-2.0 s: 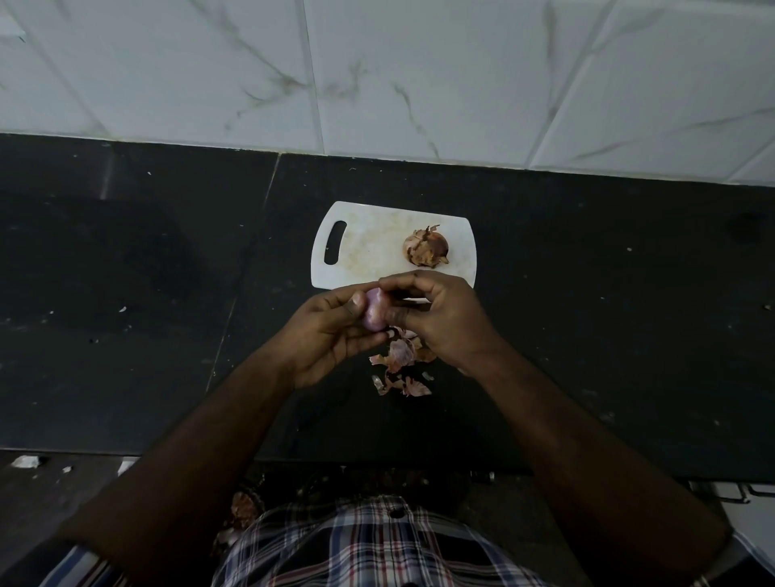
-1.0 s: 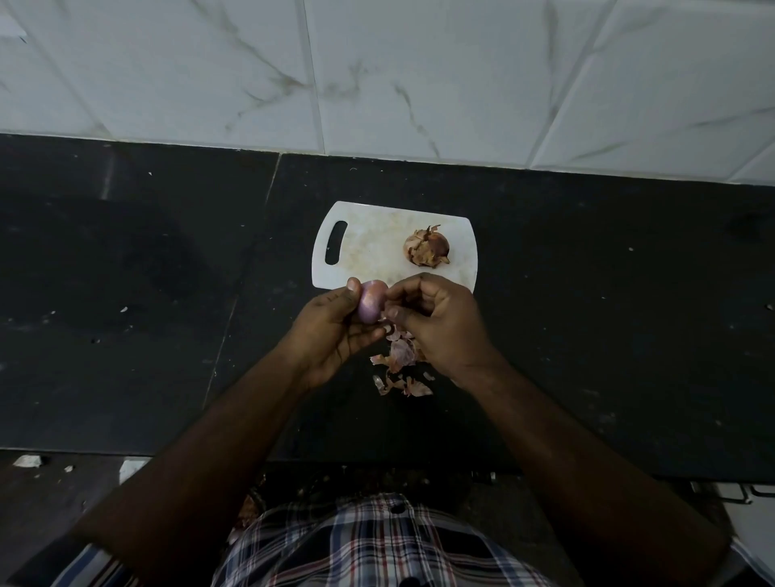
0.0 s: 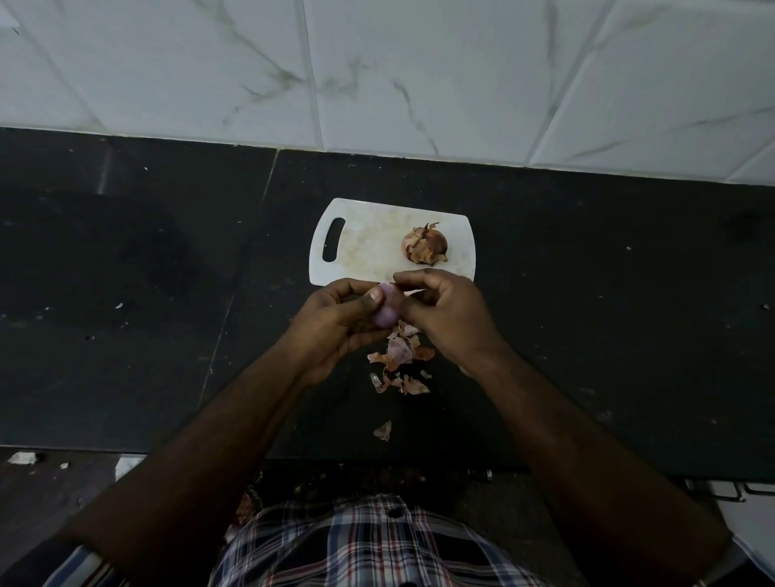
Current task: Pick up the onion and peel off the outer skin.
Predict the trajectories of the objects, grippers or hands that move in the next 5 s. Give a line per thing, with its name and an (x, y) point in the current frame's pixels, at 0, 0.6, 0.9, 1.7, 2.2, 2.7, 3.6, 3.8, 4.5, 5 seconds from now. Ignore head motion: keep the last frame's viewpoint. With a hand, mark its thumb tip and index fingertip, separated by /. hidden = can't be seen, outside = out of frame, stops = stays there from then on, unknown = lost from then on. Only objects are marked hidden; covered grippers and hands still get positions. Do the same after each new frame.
left hand: (380, 295)/(387, 294) (378, 299)/(384, 293) (379, 306)/(388, 296) (387, 326)/(386, 293) (391, 322)/(390, 293) (380, 314)/(383, 289) (393, 329)/(394, 287) stops
right hand: (391, 293)/(393, 276) (390, 296)/(392, 277) (409, 292)/(402, 279) (407, 311)/(398, 289) (418, 305)/(404, 285) (417, 306)/(411, 297) (395, 322)/(397, 288) (398, 323)/(400, 295) (395, 322)/(403, 295) (409, 310)/(405, 296)

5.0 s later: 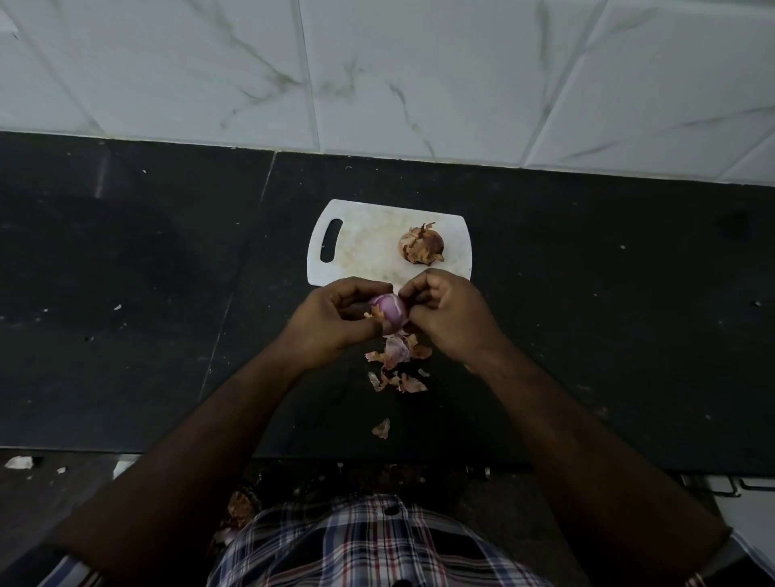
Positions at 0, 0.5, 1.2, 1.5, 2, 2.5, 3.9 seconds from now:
left hand: (387, 329)/(389, 291) (382, 323)/(381, 290) (376, 320)/(380, 290) (370, 334)/(386, 285) (368, 326)/(387, 292) (371, 323)/(380, 280) (394, 330)/(387, 281)
right hand: (407, 308)/(402, 295) (407, 312)/(405, 303) (393, 310)/(388, 289) (390, 308)/(396, 285) (390, 308)/(392, 287) (425, 283)/(409, 288) (395, 304)/(393, 281)

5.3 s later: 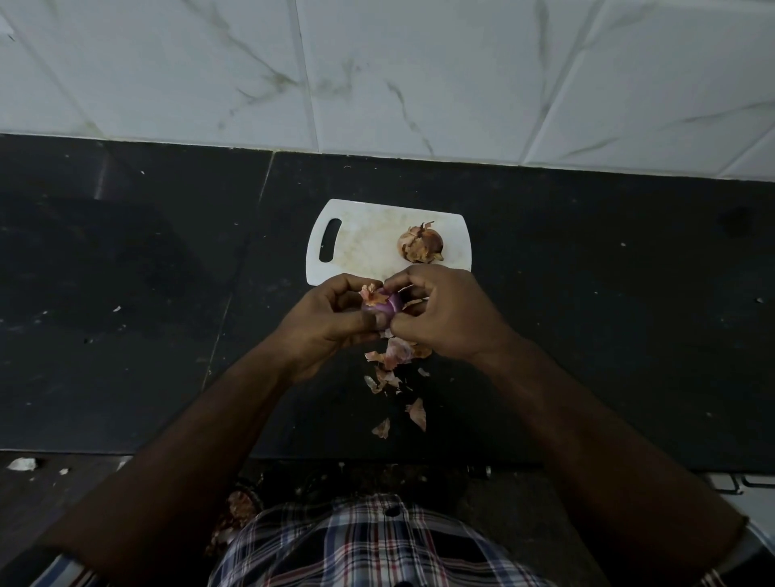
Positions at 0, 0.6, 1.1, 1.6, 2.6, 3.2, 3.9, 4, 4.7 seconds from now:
left hand: (382, 322)/(382, 293) (388, 326)/(388, 292) (392, 326)/(393, 289) (380, 319)/(381, 288) (391, 341)/(387, 295) stops
right hand: (390, 317)/(383, 284) (404, 302)/(399, 286) (405, 309)/(403, 293) (413, 305)/(408, 287) (386, 308)/(390, 300) (392, 306)/(390, 307) (407, 300)/(404, 301) (389, 307)/(392, 298) (398, 301)/(408, 304)

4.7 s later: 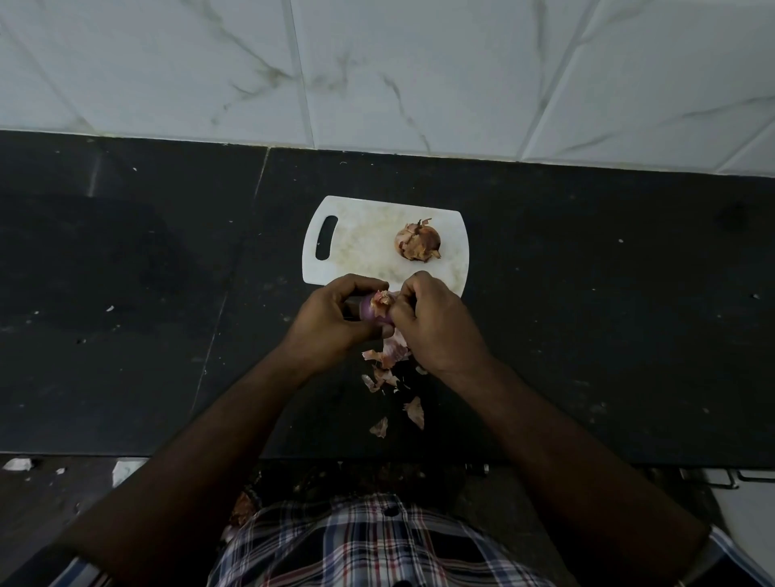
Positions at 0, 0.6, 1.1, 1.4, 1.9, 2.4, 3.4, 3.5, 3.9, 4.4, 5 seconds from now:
left hand: (391, 334)/(387, 291) (371, 308)/(376, 280) (375, 298)/(386, 294) (369, 288)/(382, 287) (363, 285)/(383, 284) (358, 302)/(372, 271) (373, 319)/(380, 289) (374, 322)/(381, 289) (377, 329)/(384, 292) stops
right hand: (395, 299)/(405, 303) (411, 309)/(409, 284) (380, 323)/(389, 295) (387, 308)/(392, 290) (397, 313)/(390, 305) (408, 316)/(408, 302) (389, 319)/(383, 284) (389, 319)/(383, 287) (383, 318)/(388, 294) (392, 308)/(388, 293) (383, 313)/(386, 301)

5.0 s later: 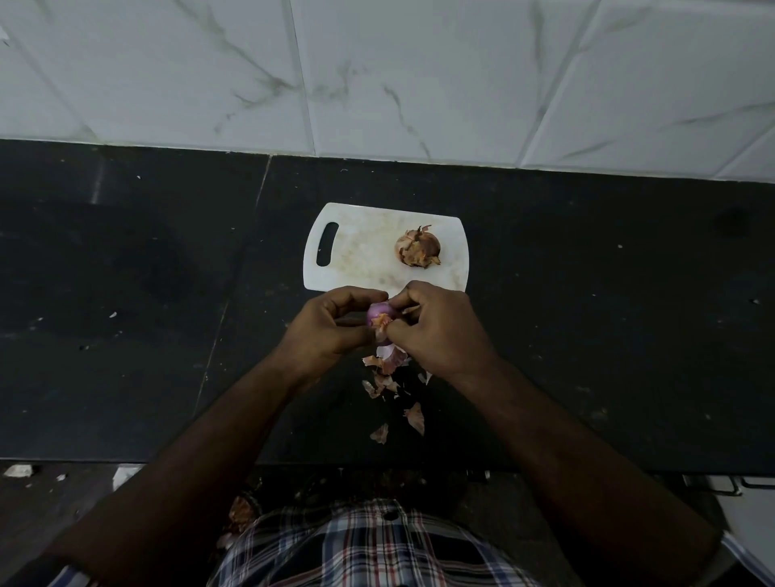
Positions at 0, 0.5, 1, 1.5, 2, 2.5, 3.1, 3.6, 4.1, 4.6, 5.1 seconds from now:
small purple onion: (383, 320) (379, 314) (378, 316) (381, 314) (386, 314) (384, 317) (382, 315) (387, 323) (388, 322) (389, 327) (391, 335)
left hand: (378, 339)/(384, 303) (378, 328)/(378, 295) (368, 326)/(376, 294) (378, 320)/(378, 292) (389, 326)/(386, 296) (386, 327)/(384, 297) (387, 340)/(386, 303) (394, 343)/(395, 299) (393, 345)/(396, 301) (389, 346)/(403, 303) (386, 361)/(398, 313)
right hand: (383, 319)/(386, 307) (398, 311)/(396, 306) (408, 305)/(417, 314) (389, 326)/(391, 292) (394, 326)/(396, 296) (402, 316)/(402, 303) (398, 322)/(399, 292) (390, 325)/(392, 304) (403, 315)/(399, 306) (395, 330)/(401, 318) (402, 338)/(407, 321)

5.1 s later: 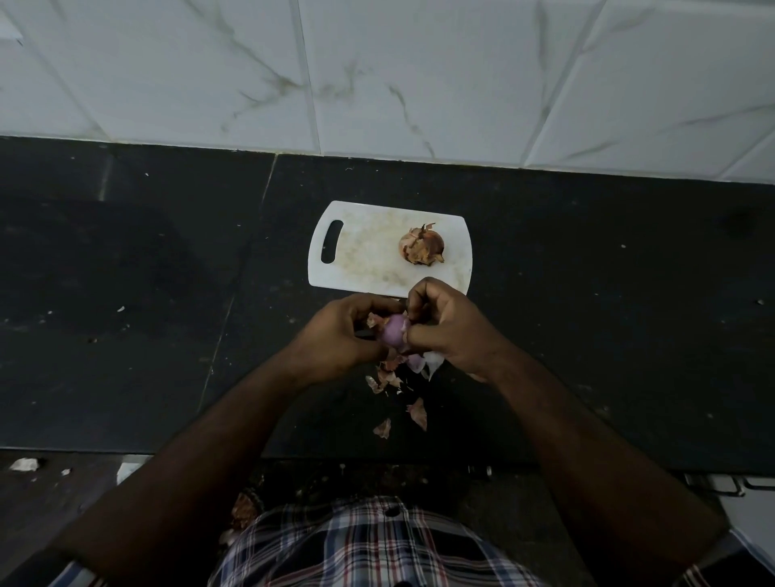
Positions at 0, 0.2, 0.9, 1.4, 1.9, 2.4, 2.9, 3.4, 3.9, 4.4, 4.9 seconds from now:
small purple onion: (395, 330) (393, 321) (387, 306) (381, 305) (355, 296) (373, 312) (384, 298) (395, 280) (388, 271) (385, 277) (424, 295)
left hand: (389, 356)/(402, 309) (389, 346)/(398, 304) (382, 328)/(391, 294) (382, 304)/(388, 289) (343, 280)/(363, 290) (362, 299)/(382, 296) (376, 290)/(387, 286) (383, 272)/(398, 270) (371, 269)/(392, 264) (361, 259)/(356, 294) (382, 322)/(398, 288)
right hand: (405, 333)/(411, 316) (407, 328)/(414, 312) (403, 336)/(412, 319) (392, 310)/(396, 291) (403, 328)/(398, 316) (384, 312)/(391, 308) (401, 293)/(400, 283) (419, 284)/(407, 292) (411, 271)/(406, 262) (370, 290)/(378, 279) (417, 292)/(402, 289)

